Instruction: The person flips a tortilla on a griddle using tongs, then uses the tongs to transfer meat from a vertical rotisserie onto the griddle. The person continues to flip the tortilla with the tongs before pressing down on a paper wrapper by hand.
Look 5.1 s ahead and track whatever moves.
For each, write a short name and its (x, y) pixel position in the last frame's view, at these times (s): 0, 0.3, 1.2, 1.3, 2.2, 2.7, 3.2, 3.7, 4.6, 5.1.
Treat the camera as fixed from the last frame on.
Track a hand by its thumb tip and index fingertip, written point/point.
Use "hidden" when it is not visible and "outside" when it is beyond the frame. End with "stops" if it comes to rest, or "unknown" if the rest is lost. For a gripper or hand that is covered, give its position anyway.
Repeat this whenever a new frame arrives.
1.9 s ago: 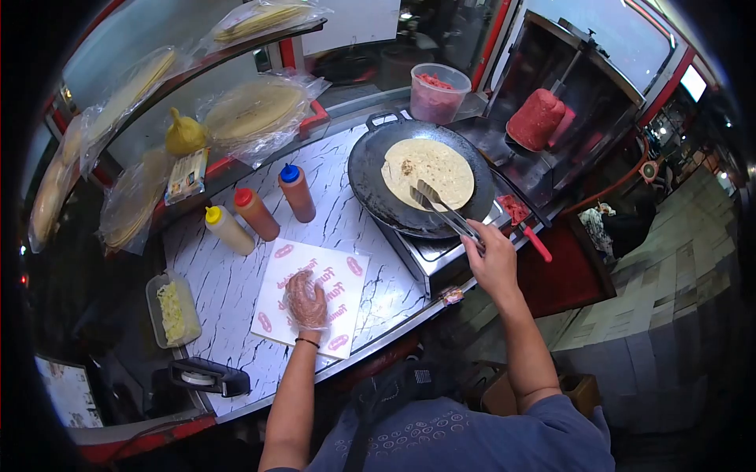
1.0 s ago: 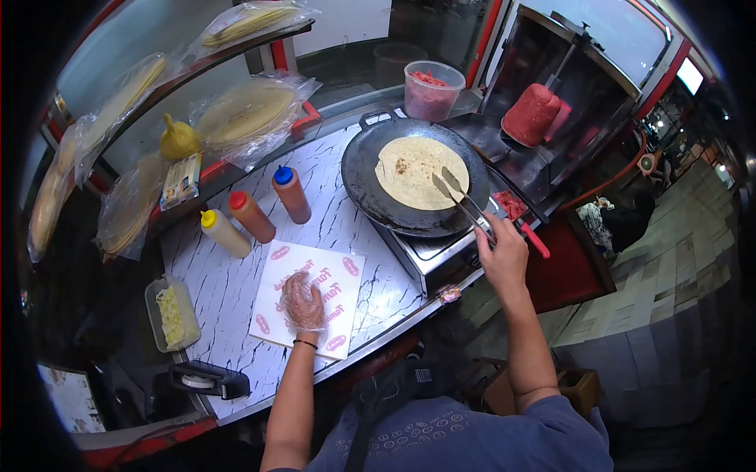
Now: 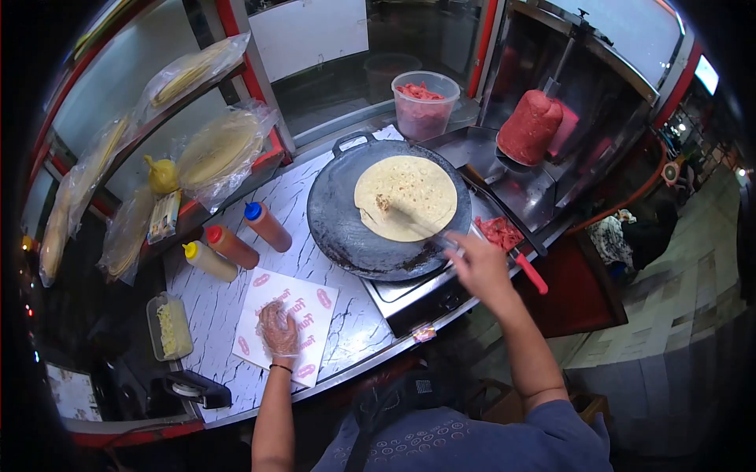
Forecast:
round flour tortilla: (405, 198) (397, 219) (384, 221) (393, 203) (398, 205) (407, 204) (405, 200) (402, 209) stops
metal tongs: (423, 228) (459, 215) (443, 224) (437, 209) (451, 225) (433, 221) (420, 229) (444, 229) (444, 220) (453, 207)
right hand: (453, 250)/(456, 234) (480, 225)/(480, 211) (462, 239)/(463, 224) (449, 234)/(454, 218) (454, 249)/(464, 234) (443, 249)/(451, 235) (446, 244)/(450, 229) (472, 239)/(470, 223) (479, 225)/(474, 208) (482, 217)/(480, 205)

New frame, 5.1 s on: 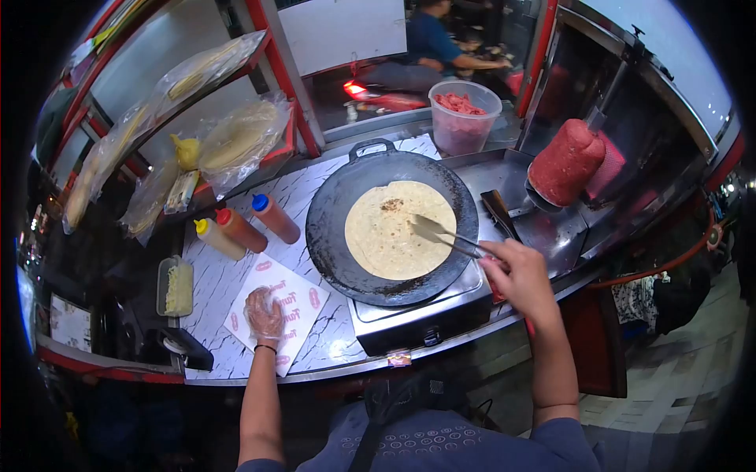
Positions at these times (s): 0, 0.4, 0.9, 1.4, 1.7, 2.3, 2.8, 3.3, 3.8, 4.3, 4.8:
round flour tortilla: (400, 230) (403, 215) (403, 215) (403, 215) (403, 215) (403, 215) (403, 215) (404, 217) (401, 219) (389, 241) (393, 231)
metal tongs: (452, 240) (413, 243) (274, 316) (277, 318) (277, 318) (275, 317) (355, 279) (428, 261) (408, 261) (419, 255) (424, 251)
left hand: (274, 300)/(267, 288) (269, 298)/(261, 287) (231, 307)/(227, 294) (235, 302)/(230, 291) (236, 302)/(229, 291) (237, 302)/(230, 290) (248, 299)/(237, 287) (276, 301)/(274, 293) stops
right hand: (478, 260)/(482, 244) (423, 278)/(431, 254) (293, 334)/(286, 317) (390, 365)/(409, 364) (392, 357)/(408, 351) (292, 342)/(292, 327) (354, 319)/(365, 300) (450, 287)/(458, 267) (441, 278)/(444, 259) (443, 275)/(450, 258) (436, 270)/(445, 256)

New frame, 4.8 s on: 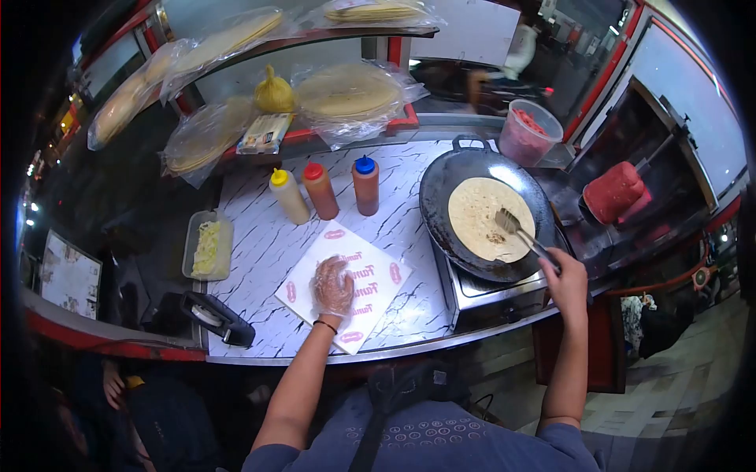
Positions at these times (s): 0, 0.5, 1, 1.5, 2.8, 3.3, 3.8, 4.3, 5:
round flour tortilla: (491, 219) (490, 221) (489, 224) (496, 205) (493, 220) (493, 207) (479, 210) (492, 215) (496, 224)
metal tongs: (528, 240) (531, 250) (525, 246) (503, 244) (514, 224) (491, 236) (492, 250) (508, 254) (545, 231)
right hand: (543, 255)/(547, 245) (536, 271)/(545, 260) (528, 271)/(537, 263) (527, 268)/(534, 256) (536, 250)/(539, 238) (517, 259)/(523, 248) (511, 272)/(519, 260) (529, 275)/(535, 263) (559, 251)/(563, 243)

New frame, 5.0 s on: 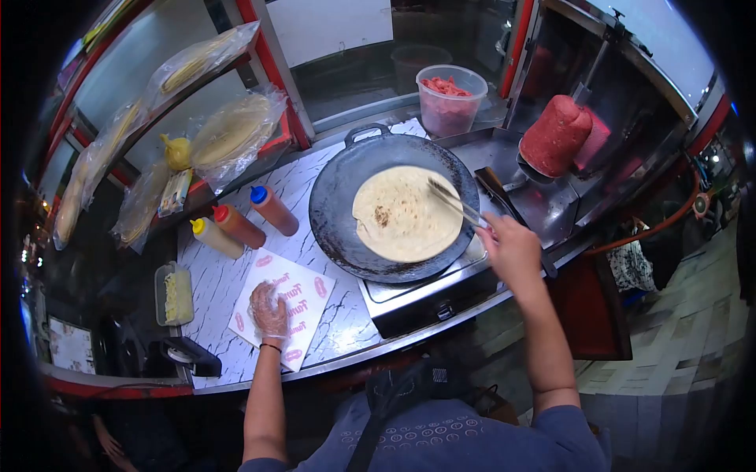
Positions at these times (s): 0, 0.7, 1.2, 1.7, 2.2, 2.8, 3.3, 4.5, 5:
round flour tortilla: (408, 214) (407, 218) (405, 217) (396, 219) (393, 222) (392, 203) (391, 213) (411, 200) (403, 206)
metal tongs: (461, 208) (444, 228) (457, 227) (464, 227) (451, 229) (407, 240) (408, 245) (454, 207) (458, 243)
right hand: (476, 230)/(483, 218) (479, 238)/(476, 221) (489, 239)/(488, 222) (484, 244)/(488, 228) (466, 247)/(476, 233) (429, 260)/(439, 246) (433, 264)/(441, 248) (475, 236)/(479, 219) (482, 264)/(487, 245)

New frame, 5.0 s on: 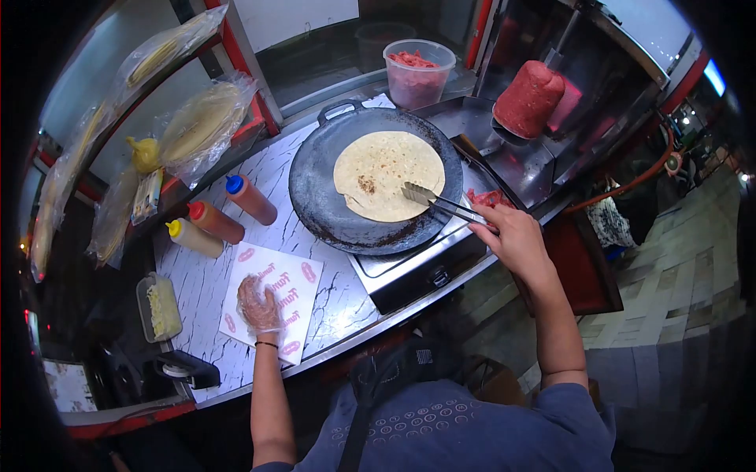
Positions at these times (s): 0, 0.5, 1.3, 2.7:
round flour tortilla: (389, 176) (383, 178) (383, 178) (362, 180)
metal tongs: (448, 206) (442, 213) (456, 200) (424, 195)
right hand: (475, 225)/(477, 206) (469, 235)/(472, 216) (491, 225)/(491, 199) (446, 210)/(451, 193)

